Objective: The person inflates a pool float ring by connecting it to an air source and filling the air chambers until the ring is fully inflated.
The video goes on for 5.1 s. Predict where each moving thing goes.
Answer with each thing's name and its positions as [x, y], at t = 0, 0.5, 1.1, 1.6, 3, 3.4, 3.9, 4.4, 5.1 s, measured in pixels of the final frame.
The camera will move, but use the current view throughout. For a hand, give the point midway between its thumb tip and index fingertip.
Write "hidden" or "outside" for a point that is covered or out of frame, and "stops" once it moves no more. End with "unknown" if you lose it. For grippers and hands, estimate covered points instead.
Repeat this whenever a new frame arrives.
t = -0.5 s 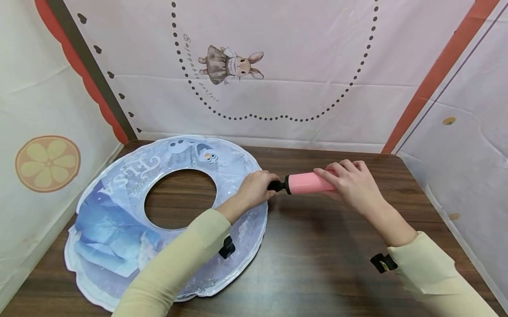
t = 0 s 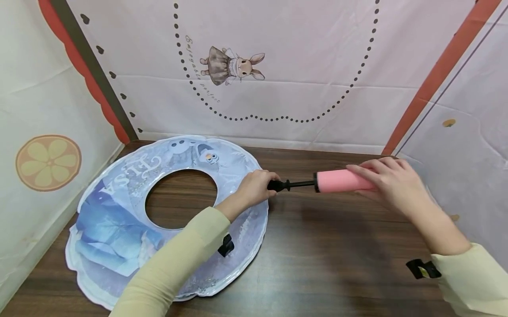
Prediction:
pink hand air pump with black nozzle: [333, 181] [325, 181] [316, 182] [357, 177] [359, 178] [318, 185] [321, 186] [342, 181] [335, 184]
right hand: [353, 180] [344, 180] [328, 181] [376, 180] [377, 179] [331, 185] [333, 187] [353, 182] [354, 184]

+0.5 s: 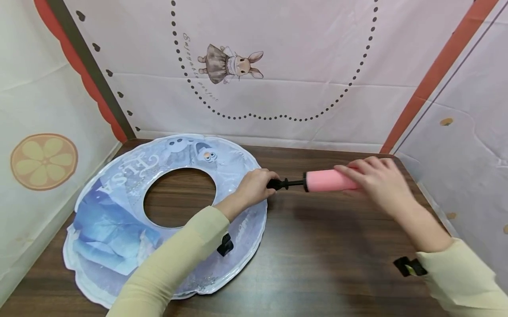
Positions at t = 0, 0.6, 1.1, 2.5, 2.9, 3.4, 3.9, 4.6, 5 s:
pink hand air pump with black nozzle: [323, 180] [314, 181] [355, 176] [357, 177] [317, 184] [319, 185] [340, 180] [334, 184] [335, 183]
right hand: [342, 179] [327, 180] [374, 179] [375, 178] [329, 184] [331, 186] [351, 181] stops

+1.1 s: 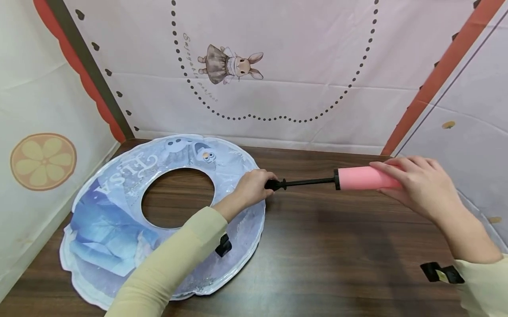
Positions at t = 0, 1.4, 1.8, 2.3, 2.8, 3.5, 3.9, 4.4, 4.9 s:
pink hand air pump with black nozzle: [352, 178] [353, 179] [313, 185] [316, 187] [337, 182] [330, 185] [331, 185] [310, 186] [347, 181]
right hand: [370, 181] [372, 180] [326, 185] [328, 187] [348, 182] [348, 185] [348, 186] [324, 187] [357, 182]

